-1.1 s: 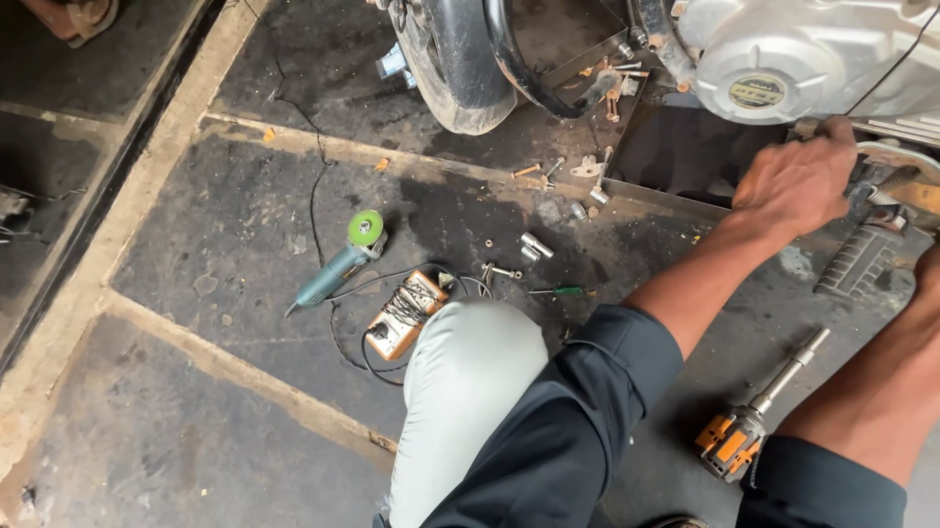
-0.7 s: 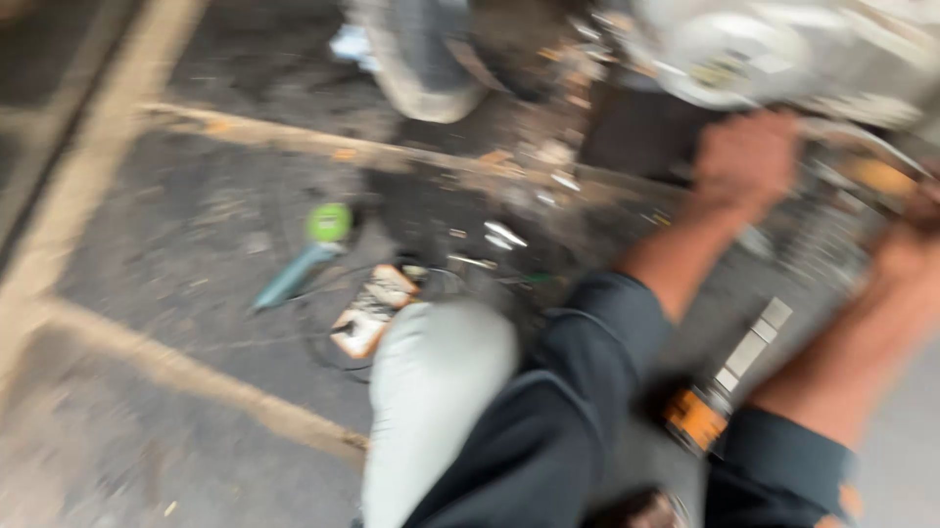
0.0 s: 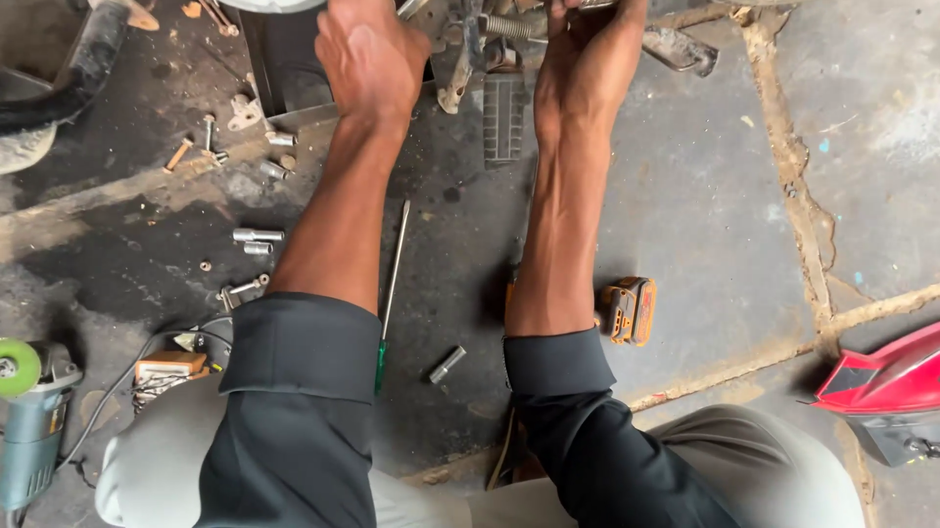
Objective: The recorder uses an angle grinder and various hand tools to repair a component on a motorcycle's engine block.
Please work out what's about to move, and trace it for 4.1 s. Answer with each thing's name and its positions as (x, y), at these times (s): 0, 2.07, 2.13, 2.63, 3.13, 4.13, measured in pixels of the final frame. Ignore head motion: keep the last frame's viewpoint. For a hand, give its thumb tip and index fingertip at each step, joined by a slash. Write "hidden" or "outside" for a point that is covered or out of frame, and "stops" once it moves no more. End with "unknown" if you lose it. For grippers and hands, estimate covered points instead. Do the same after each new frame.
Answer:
bent metal brake pedal lever: (416, 6) outside outside outside outside outside
left hand: (400, 25)/(385, 14) (456, 45)/outside (455, 47)/outside (455, 43)/outside (452, 45)/(435, 39) (465, 24)/(436, 22)

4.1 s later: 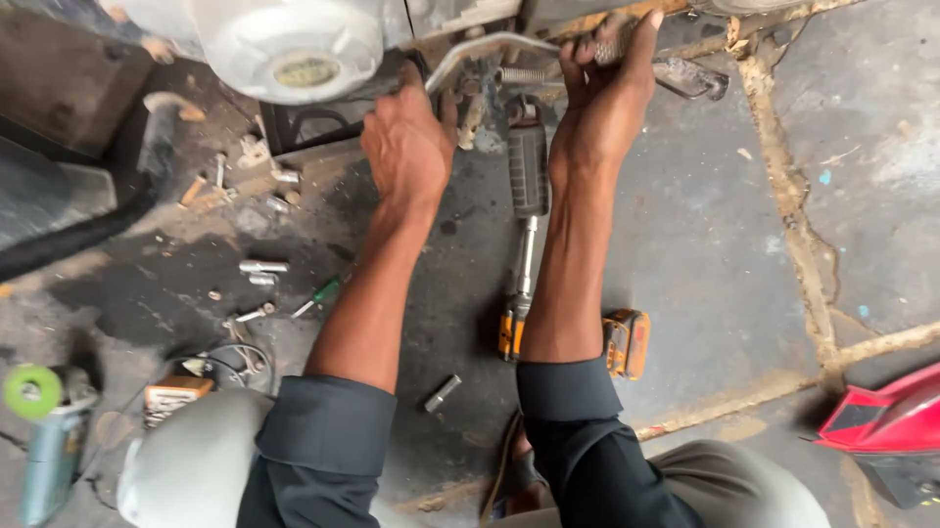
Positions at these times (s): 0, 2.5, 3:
bent metal brake pedal lever: (485, 43) (377, 139) (407, 110)
left hand: (446, 89)/(418, 87) outside (40, 249)/(9, 207)
right hand: (663, 31)/(604, 42) (397, 68)/(399, 89) (431, 33)/(437, 77)

